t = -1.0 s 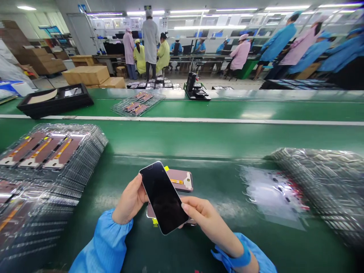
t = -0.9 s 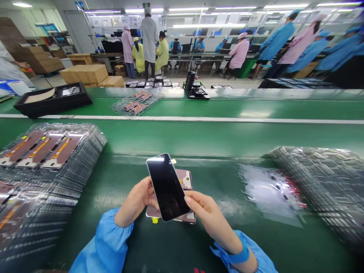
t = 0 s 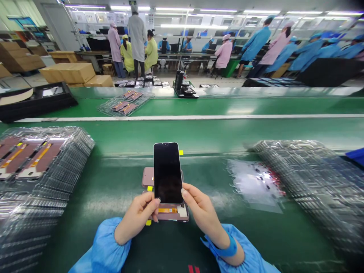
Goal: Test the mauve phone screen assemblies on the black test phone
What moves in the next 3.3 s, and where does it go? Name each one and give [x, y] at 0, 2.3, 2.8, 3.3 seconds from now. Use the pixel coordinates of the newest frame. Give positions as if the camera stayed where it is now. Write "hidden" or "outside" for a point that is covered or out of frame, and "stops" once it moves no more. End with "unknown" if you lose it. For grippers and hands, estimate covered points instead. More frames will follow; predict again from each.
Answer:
black phone screen with yellow tab: [168, 173] [106, 154] stops
mauve phone screen assembly: hidden hidden [78, 149] [173, 200]

